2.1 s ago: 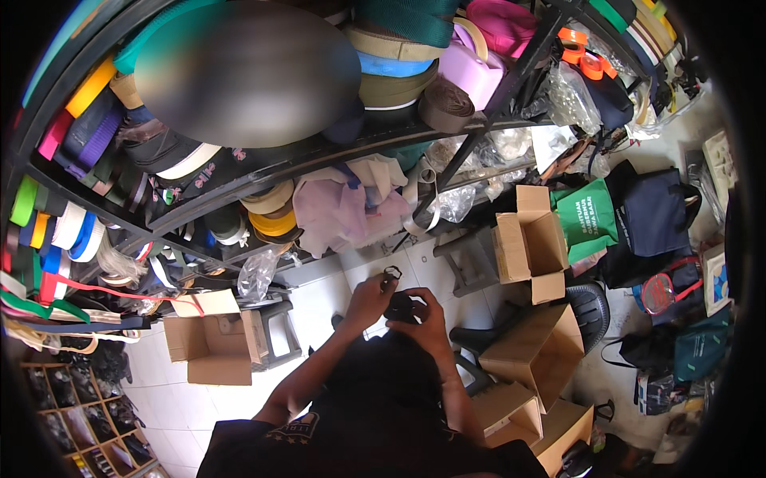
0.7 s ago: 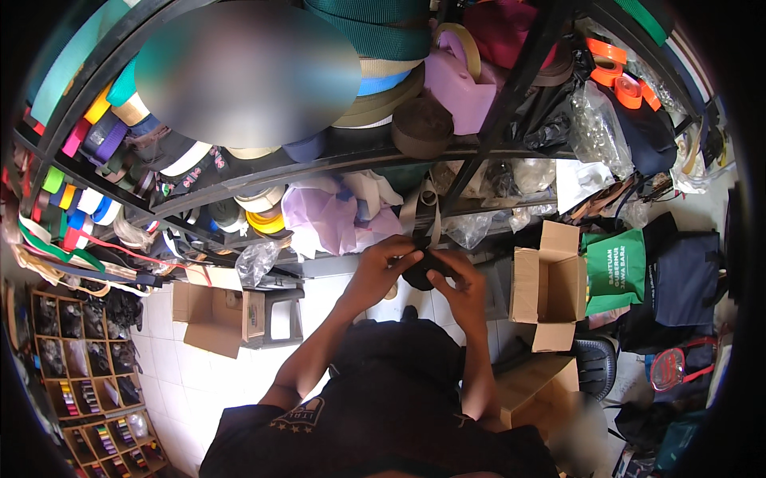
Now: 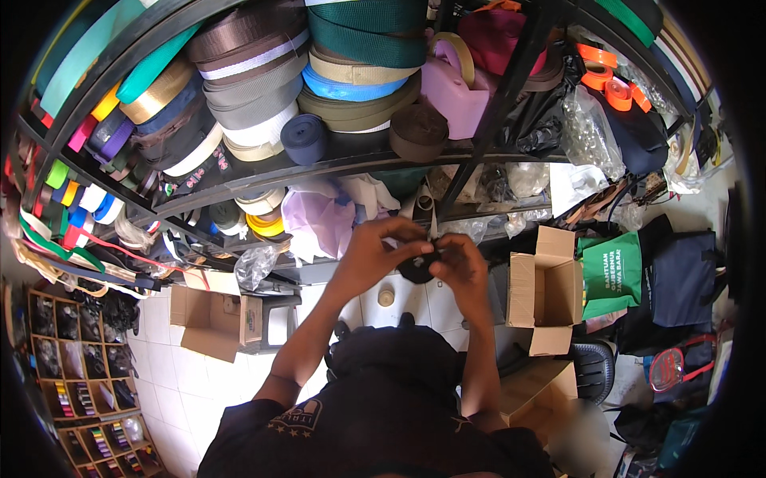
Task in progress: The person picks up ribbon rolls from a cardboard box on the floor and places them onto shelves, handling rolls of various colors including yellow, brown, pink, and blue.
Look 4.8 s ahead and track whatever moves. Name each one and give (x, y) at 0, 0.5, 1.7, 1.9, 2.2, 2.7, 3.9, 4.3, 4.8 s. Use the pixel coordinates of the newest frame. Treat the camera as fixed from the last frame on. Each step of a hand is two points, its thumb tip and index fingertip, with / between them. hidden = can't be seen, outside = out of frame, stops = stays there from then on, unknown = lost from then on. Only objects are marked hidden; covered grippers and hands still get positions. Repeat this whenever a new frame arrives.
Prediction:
black ribbon roll: (418, 263) (428, 152) (429, 104) (429, 102) (416, 114) stops
beige ribbon roll: hidden hidden hidden hidden hidden hidden hidden (247, 314) (220, 327)
left hand: (423, 253)/(421, 233) (438, 190)/(433, 122) (423, 123)/(425, 81) (424, 128)/(421, 84) (400, 177)/(386, 145) (324, 296)/(321, 292) (250, 303)/(242, 299) (249, 313)/(245, 308) (230, 332)/(219, 313)
right hand: (429, 267)/(439, 234) (447, 158)/(450, 128) (433, 120)/(452, 105) (434, 118)/(454, 106) (434, 138)/(468, 128) (420, 207)/(434, 209) (319, 376)/(328, 372) (321, 380)/(327, 375) (236, 329)/(241, 311)

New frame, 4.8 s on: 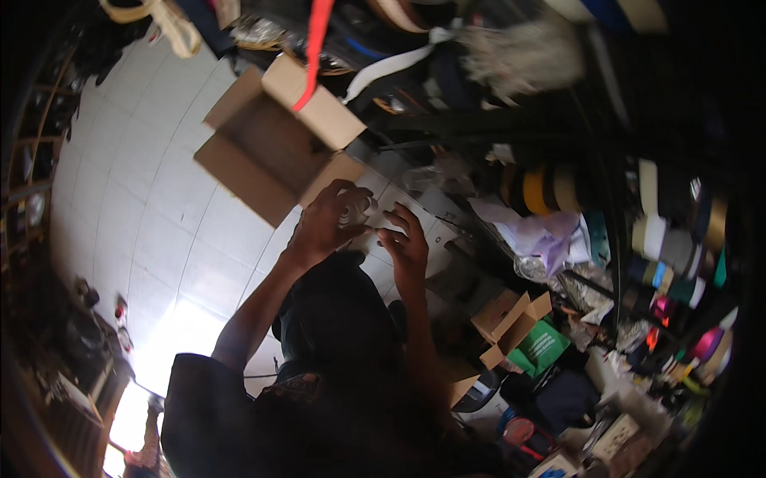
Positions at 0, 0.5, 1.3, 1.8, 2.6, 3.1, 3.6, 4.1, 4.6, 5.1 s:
beige ribbon roll: (353, 212) (514, 305) (519, 295) (550, 207) hidden hidden hidden (551, 147) stops
dark brown ribbon roll: (317, 145) (317, 145) (317, 145) (317, 145) (317, 145) (323, 158) (300, 150) (412, 200) (533, 195) (535, 142)
left hand: (368, 229)/(368, 194) (497, 311)/(519, 287) (504, 298)/(525, 277) (521, 214)/(547, 186) (310, 158)/(305, 155) (320, 151)/(310, 142) (314, 150)/(310, 140) (407, 210)/(403, 196) (505, 216)/(498, 188) (504, 192)/(506, 170)
right hand: (382, 234)/(395, 210) (509, 303)/(517, 288) (505, 297)/(524, 278) (527, 209)/(552, 199) (530, 142)/(552, 140) (525, 177)/(557, 178) (518, 212)/(535, 218) (401, 224)/(432, 195) (515, 201)/(551, 198) (528, 134)/(540, 130)

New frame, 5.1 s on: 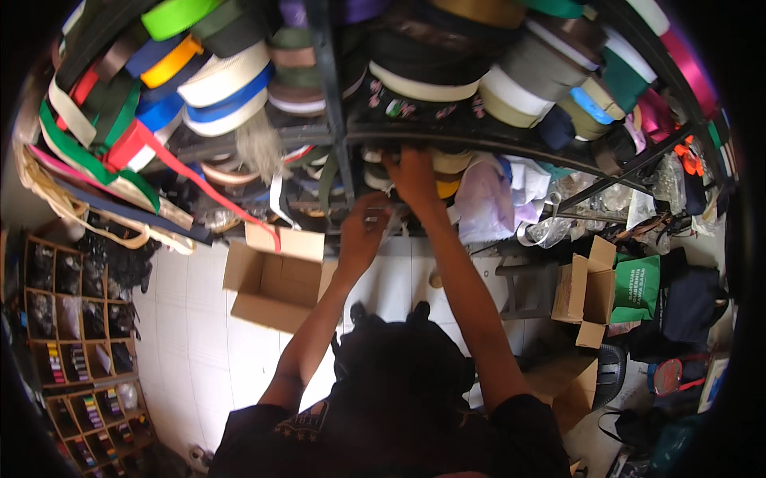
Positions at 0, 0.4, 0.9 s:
left hand: (386, 210)/(380, 195) (375, 174)/(374, 146) (378, 173)/(375, 145)
right hand: (379, 156)/(389, 143) (378, 158)/(387, 139) (431, 161)/(455, 151)

